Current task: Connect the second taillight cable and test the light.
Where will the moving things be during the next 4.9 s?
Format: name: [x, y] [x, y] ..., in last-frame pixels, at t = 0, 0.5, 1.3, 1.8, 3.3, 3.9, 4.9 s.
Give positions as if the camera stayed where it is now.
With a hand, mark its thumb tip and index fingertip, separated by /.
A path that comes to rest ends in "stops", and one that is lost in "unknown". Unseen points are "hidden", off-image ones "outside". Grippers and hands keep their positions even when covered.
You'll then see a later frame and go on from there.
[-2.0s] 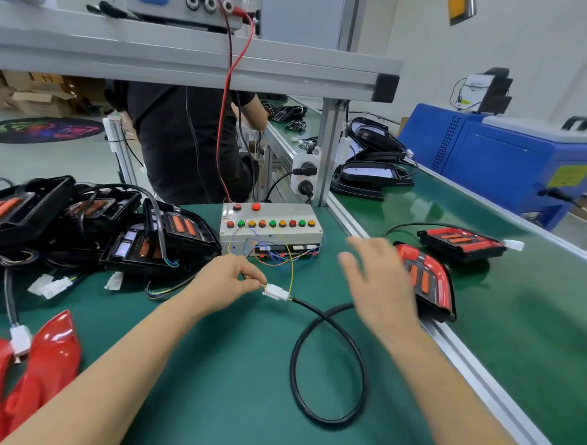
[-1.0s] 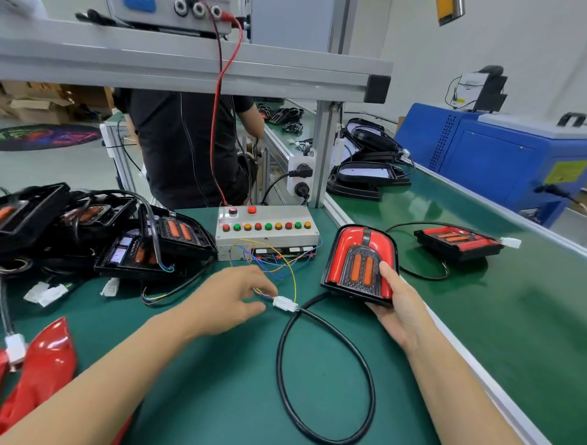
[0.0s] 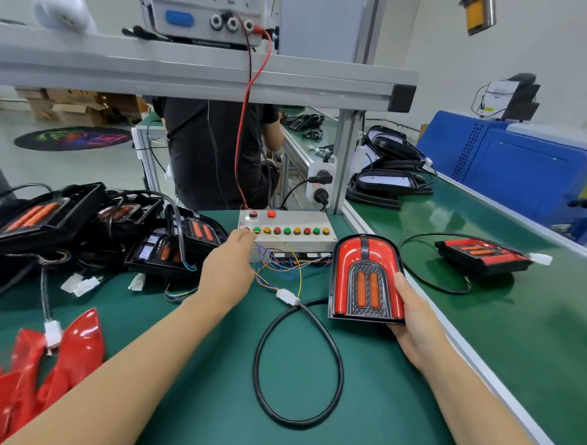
left hand: [239, 260]/[253, 234] [246, 245]/[245, 235] [246, 247]/[243, 240] [293, 226]/[291, 210] [327, 233]/[314, 231] [330, 233]/[319, 229] [292, 297]/[303, 288]
right hand: [391, 271]/[369, 273] [400, 272]/[370, 274] [404, 274]/[374, 274] [400, 277]/[374, 275] [406, 277]/[377, 273] [406, 278]/[380, 274] [399, 273]/[384, 277]

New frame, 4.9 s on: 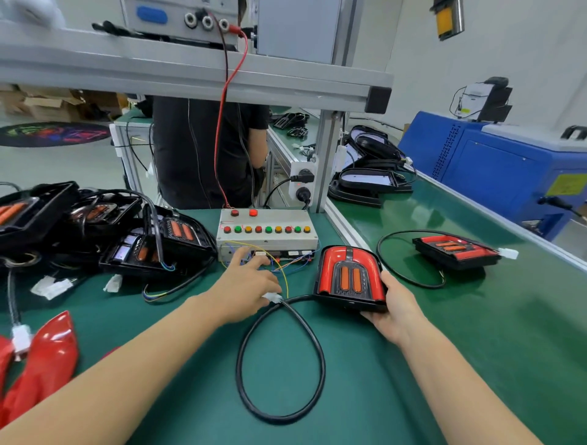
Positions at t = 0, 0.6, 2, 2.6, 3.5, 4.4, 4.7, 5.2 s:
red and black taillight with cable: [350, 278] [336, 272] [354, 279] [352, 278] [452, 284] [516, 299] [515, 291] [509, 289]
white test connector with colored wires: [270, 296] [269, 287] hidden hidden [264, 285] stops
left hand: [273, 296]/[285, 287] [276, 292]/[280, 280] [296, 293]/[308, 289] [317, 246]/[302, 256] [418, 261]/[425, 266] [482, 284]/[453, 248] [495, 303]/[481, 272] [449, 300]/[442, 279]
right hand: [378, 270]/[363, 274] [333, 261]/[330, 259] [392, 259]/[384, 275] [366, 281]/[364, 282] [459, 296]/[458, 278] [521, 307]/[525, 303] [516, 296]/[523, 295] [557, 294]/[542, 303]

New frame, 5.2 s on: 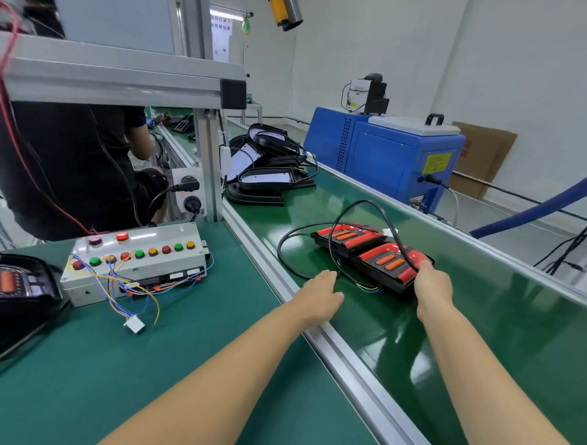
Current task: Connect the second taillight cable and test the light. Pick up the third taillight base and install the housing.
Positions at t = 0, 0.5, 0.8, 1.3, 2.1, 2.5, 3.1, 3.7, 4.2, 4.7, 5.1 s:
black taillight base with orange strips: outside outside outside outside outside outside outside outside [14, 298] [112, 296] hidden
left hand: [339, 291]/[334, 270] [296, 284]/[301, 269] [247, 286]/[246, 254] [131, 303]/[131, 256] outside outside outside outside outside outside unknown
right hand: [425, 264]/[418, 273] [369, 245]/[378, 228] [286, 266]/[298, 240] [147, 285]/[165, 247] outside outside outside outside [15, 305]/outside [123, 295]/[82, 313] unknown

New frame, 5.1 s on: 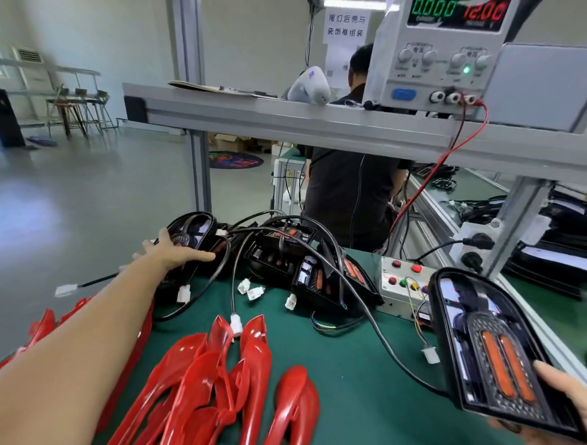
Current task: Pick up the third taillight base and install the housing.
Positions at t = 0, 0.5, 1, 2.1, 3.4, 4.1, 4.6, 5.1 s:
black taillight base with orange strips: hidden hidden hidden hidden [453, 404] [473, 420] [468, 418] [460, 427]
curved red plastic cover: [287, 402] [287, 402] [287, 402] [287, 402] [271, 442] [439, 360] [510, 397] [496, 400]

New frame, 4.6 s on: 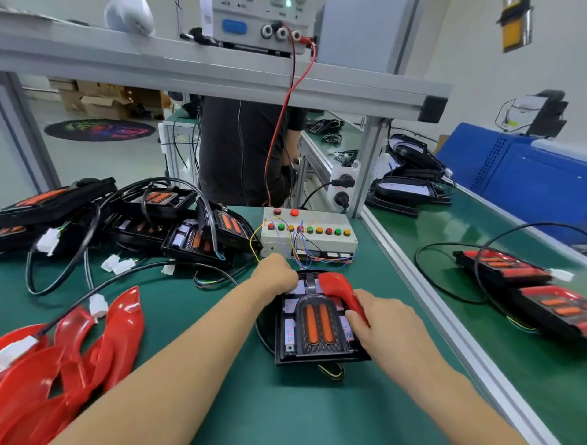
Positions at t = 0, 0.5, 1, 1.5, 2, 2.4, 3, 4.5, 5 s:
black taillight base with orange strips: [318, 319] [310, 328] [313, 333] [313, 333] [308, 330] [311, 328] [317, 321] stops
curved red plastic cover: [343, 294] [330, 298] [333, 303] [333, 304] [322, 301] [320, 298] [316, 306] stops
curved red plastic cover: hidden hidden hidden hidden hidden hidden outside outside [29, 271]
left hand: [285, 289]/[289, 280] [286, 271]/[285, 272] [317, 266]/[306, 281] [310, 271]/[305, 277] [260, 267]/[263, 267] [61, 253]/[91, 241] outside outside/[13, 328] [10, 233]/[39, 214]
right hand: [349, 297]/[355, 301] [331, 317]/[334, 299] [321, 334]/[331, 309] [329, 335]/[322, 332] [320, 323]/[318, 334] [322, 320]/[320, 327] [224, 303]/[230, 264] [173, 324]/[161, 300] [72, 319]/[97, 256]

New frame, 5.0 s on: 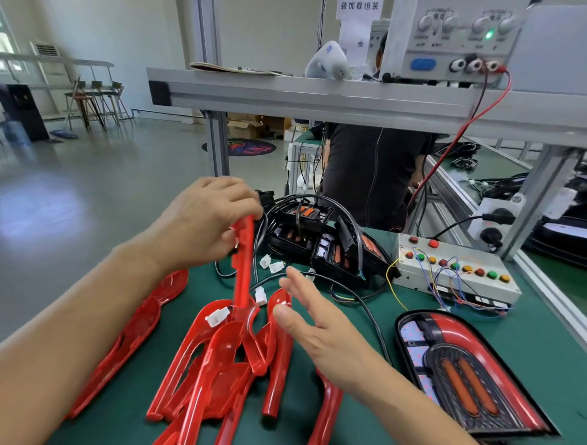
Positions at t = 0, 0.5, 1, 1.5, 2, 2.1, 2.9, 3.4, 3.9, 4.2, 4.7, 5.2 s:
black taillight base with orange strips: [468, 376] [468, 376] [454, 377] [456, 383] [477, 369] [474, 367] [472, 357] [481, 358] [480, 346] [514, 388] [560, 399] outside
curved red plastic cover: [486, 358] [486, 358] [491, 357] [496, 357] [501, 356] [498, 354] [497, 333] [506, 331] [508, 319] [559, 373] outside outside
curved red plastic cover: [243, 260] [380, 262] [485, 320] [475, 334] [431, 342] [428, 340] [433, 345] [434, 345] [433, 342] [461, 359] [519, 354] [557, 316]
left hand: [237, 230]/[255, 219] [358, 247]/[373, 219] [405, 315]/[397, 319] [427, 300]/[447, 315] [422, 293]/[436, 304] [419, 292]/[437, 304] [438, 303]/[428, 289] [431, 298]/[427, 290] [432, 293]/[433, 278] [489, 316]/[519, 292] [382, 272]/[390, 279] [301, 284]/[301, 271]
right hand: [273, 306]/[287, 258] [380, 302]/[375, 263] [491, 359]/[479, 337] [486, 376]/[474, 332] [449, 419]/[459, 372] [443, 428]/[454, 371] [474, 423]/[449, 399] [477, 418]/[449, 390] [522, 409]/[465, 381] outside/[493, 352] outside/[522, 354] outside/[543, 316]

